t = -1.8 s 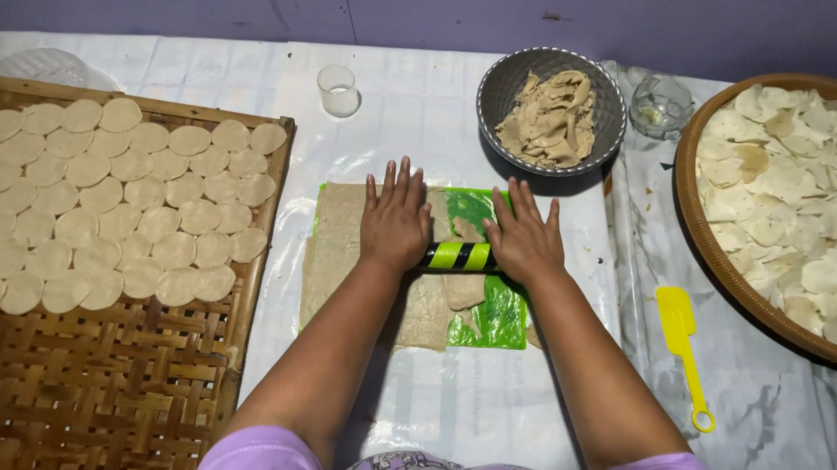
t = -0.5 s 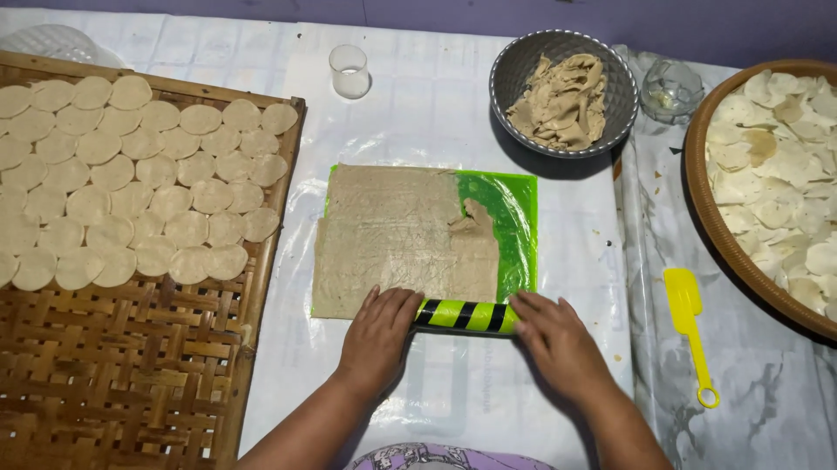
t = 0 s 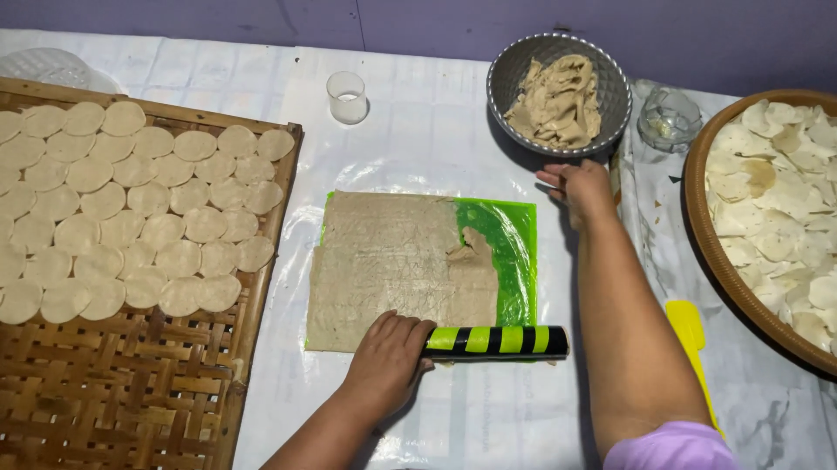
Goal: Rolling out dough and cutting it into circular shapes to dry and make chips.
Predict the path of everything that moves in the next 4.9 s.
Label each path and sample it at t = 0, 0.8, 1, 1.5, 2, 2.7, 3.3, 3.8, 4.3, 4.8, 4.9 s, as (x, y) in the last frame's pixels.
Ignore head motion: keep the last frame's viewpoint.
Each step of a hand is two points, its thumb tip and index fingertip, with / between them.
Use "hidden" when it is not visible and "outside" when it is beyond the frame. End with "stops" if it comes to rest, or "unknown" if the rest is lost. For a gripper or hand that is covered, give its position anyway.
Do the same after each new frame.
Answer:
green and black striped rolling pin: (479, 341) (470, 264) (473, 242) (461, 243) (454, 220) (455, 180) (449, 210) (453, 183) (463, 280) (466, 332) (462, 344)
left hand: (434, 361)/(432, 324) (436, 243)/(428, 211) (437, 205)/(426, 181) (430, 239)/(424, 209) (425, 191)/(413, 162) (430, 201)/(417, 168) (424, 179)/(412, 163) (398, 109)/(386, 88) (441, 217)/(409, 180) (435, 306)/(424, 262) (432, 332)/(422, 287)
right hand: (567, 172)/(561, 167) (511, 241)/(525, 219) (512, 196)/(524, 178) (485, 243)/(510, 215) (480, 189)/(494, 169) (490, 202)/(491, 161) (473, 191)/(493, 175) (485, 200)/(492, 174) (496, 297)/(508, 262) (496, 320)/(512, 284) (493, 350)/(515, 305)

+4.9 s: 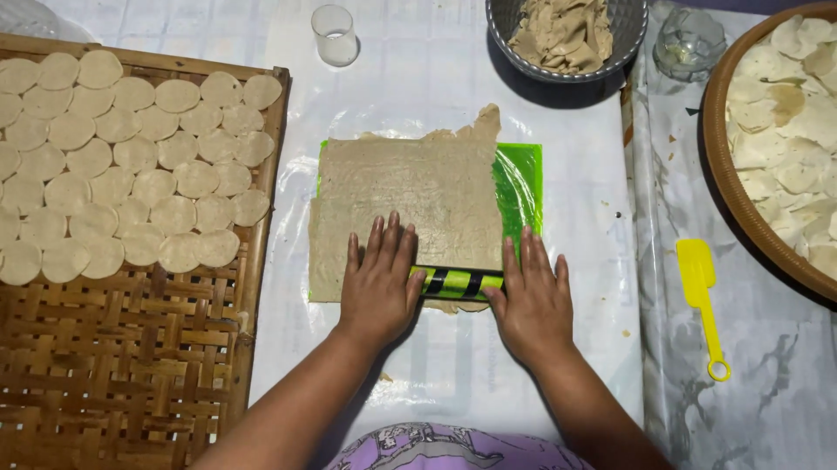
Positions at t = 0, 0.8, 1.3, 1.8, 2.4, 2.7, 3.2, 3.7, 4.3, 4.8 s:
green and black striped rolling pin: (455, 283) (402, 233) (352, 218) (350, 217) (337, 210) stops
yellow spatula: (704, 303) (695, 301) (592, 303) (473, 308) (549, 243) (480, 150) (515, 147) (546, 143) (472, 141) (460, 142)
dough trimming: hidden hidden hidden hidden (474, 133) (474, 133) (474, 133) (469, 137) (402, 147) (402, 143)
left hand: (424, 272)/(413, 229) (363, 296)/(339, 267) (337, 277)/(315, 252) (334, 276)/(312, 256) (309, 276)/(323, 253) stops
right hand: (486, 288)/(508, 243) (695, 321)/(707, 290) (583, 312)/(584, 302) (454, 312)/(452, 319) (533, 248)/(529, 250) (462, 155)/(462, 159) (500, 147)/(498, 156) (517, 137)/(538, 137) (455, 137)/(462, 152) (449, 148)/(450, 136)

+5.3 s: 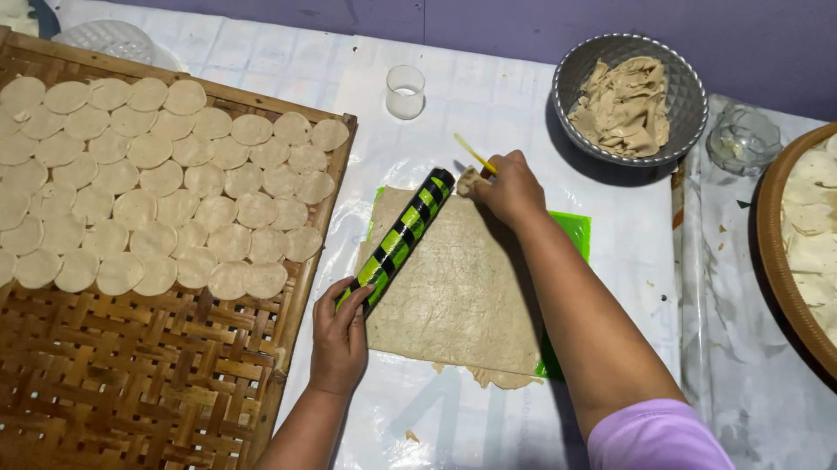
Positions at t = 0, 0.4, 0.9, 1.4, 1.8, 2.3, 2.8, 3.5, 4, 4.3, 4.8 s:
green and black striped rolling pin: (399, 242) (398, 249) (398, 249) (395, 255) (392, 253) (391, 247) (405, 254) (439, 272) (530, 282) (522, 242) (519, 213)
yellow spatula: (492, 168) (582, 276) (603, 422) (528, 409) (538, 377) (568, 305) (576, 317) (771, 432) stops
dough trimming: (468, 183) (534, 259) (540, 272) (540, 272) (540, 272) (540, 272) (540, 272) (540, 272) hidden hidden hidden
small dough scrap: (502, 379) (502, 379) (502, 379) (482, 384) (506, 349) (537, 286) (545, 297) (545, 297) hidden hidden hidden
left hand: (360, 312)/(373, 289) (356, 312)/(375, 290) (352, 318)/(370, 297) (350, 319)/(367, 299) (348, 318)/(366, 298) (350, 316)/(366, 294) (353, 312)/(361, 283) (424, 303)/(419, 265) (513, 292)/(521, 251) (524, 212)/(515, 185) (513, 150)/(496, 126)
right hand: (471, 187)/(484, 181) (561, 283)/(560, 266) (601, 428)/(607, 436) (518, 415)/(527, 431) (526, 388)/(526, 399) (556, 323)/(553, 285) (584, 344)/(566, 297) (713, 396)/(748, 374) (563, 299)/(574, 263) (565, 218)/(576, 213) (575, 160)/(583, 179)

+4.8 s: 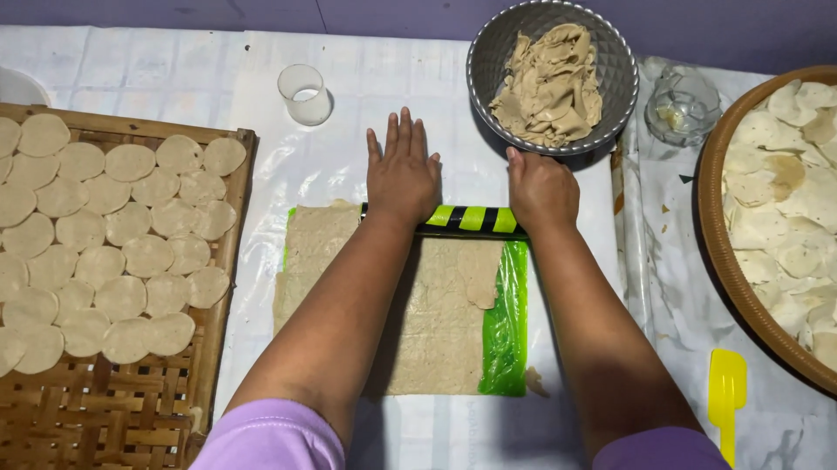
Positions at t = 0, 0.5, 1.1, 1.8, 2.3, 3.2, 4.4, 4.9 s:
green and black striped rolling pin: (455, 219) (463, 222) (472, 262) (473, 293) (481, 321) (472, 404) (399, 330) (401, 329)
yellow spatula: (726, 413) (726, 413) (726, 413) (726, 413) (726, 413) (726, 413) (632, 176) (563, 92)
left hand: (436, 154)/(418, 125) (432, 142)/(419, 121) (454, 201)/(423, 166) (458, 238)/(436, 197) (456, 272)/(437, 222) (435, 414)/(425, 362) (385, 353)/(355, 321) (388, 355)/(356, 316)
right hand: (509, 155)/(522, 173) (499, 239)/(505, 204) (517, 232)/(526, 215) (537, 237)/(542, 217) (529, 285)/(543, 255) (510, 428)/(530, 383) (639, 191)/(647, 198) (563, 112)/(576, 104)

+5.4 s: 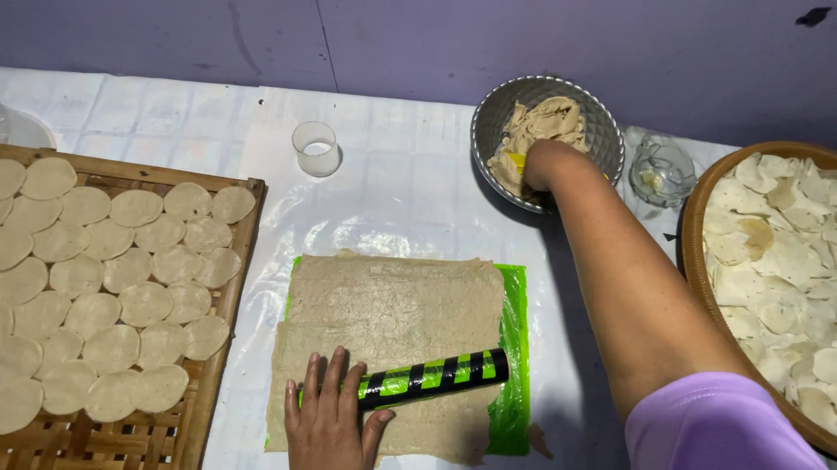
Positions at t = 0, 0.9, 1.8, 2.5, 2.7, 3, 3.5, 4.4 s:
green and black striped rolling pin: (405, 384) (411, 382) (408, 381) (408, 379) (407, 379) (409, 379) (409, 378) (419, 368)
yellow spatula: (526, 164) (543, 170) (539, 187) (539, 164) (550, 164) (574, 147) (618, 181) (589, 351)
large lump of dough: (505, 170) (510, 171) (500, 169) (496, 138) (509, 122) (555, 88) (618, 113) (559, 388)
left hand: (391, 408)/(361, 369) (394, 408)/(364, 366) (392, 408)/(360, 364) (392, 405)/(362, 363) (392, 405)/(362, 361) (393, 404)/(363, 361) (392, 405)/(363, 361) (374, 409)/(354, 373)
right hand: (535, 183)/(543, 177) (540, 168)/(558, 175) (530, 175)/(545, 194) (532, 157)/(545, 179) (545, 148)/(545, 167) (579, 126)/(577, 155) (624, 159)/(608, 179) (593, 370)/(581, 319)

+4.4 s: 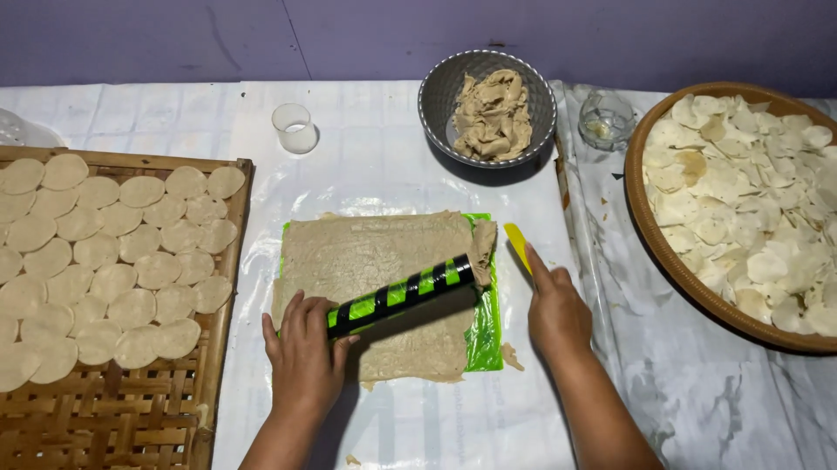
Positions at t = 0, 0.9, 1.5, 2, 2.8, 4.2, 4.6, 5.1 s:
green and black striped rolling pin: (388, 300) (405, 273) (479, 246) (470, 246) (466, 239) (466, 253) (461, 212) (476, 238)
yellow spatula: (534, 268) (701, 365) (709, 380) stops
left hand: (351, 339)/(330, 308) (371, 302)/(354, 271) (453, 262)/(452, 224) (446, 216)/(435, 205) (442, 206)/(423, 191) (436, 261)/(432, 223) (436, 173)/(419, 161) (435, 253)/(435, 219)
right hand: (542, 287)/(529, 245) (680, 365)/(692, 335) (516, 228)/(521, 219) (502, 207)/(510, 195) (494, 200)/(509, 189) (496, 267)/(509, 239) (491, 179)/(509, 176) (507, 265)/(511, 229)

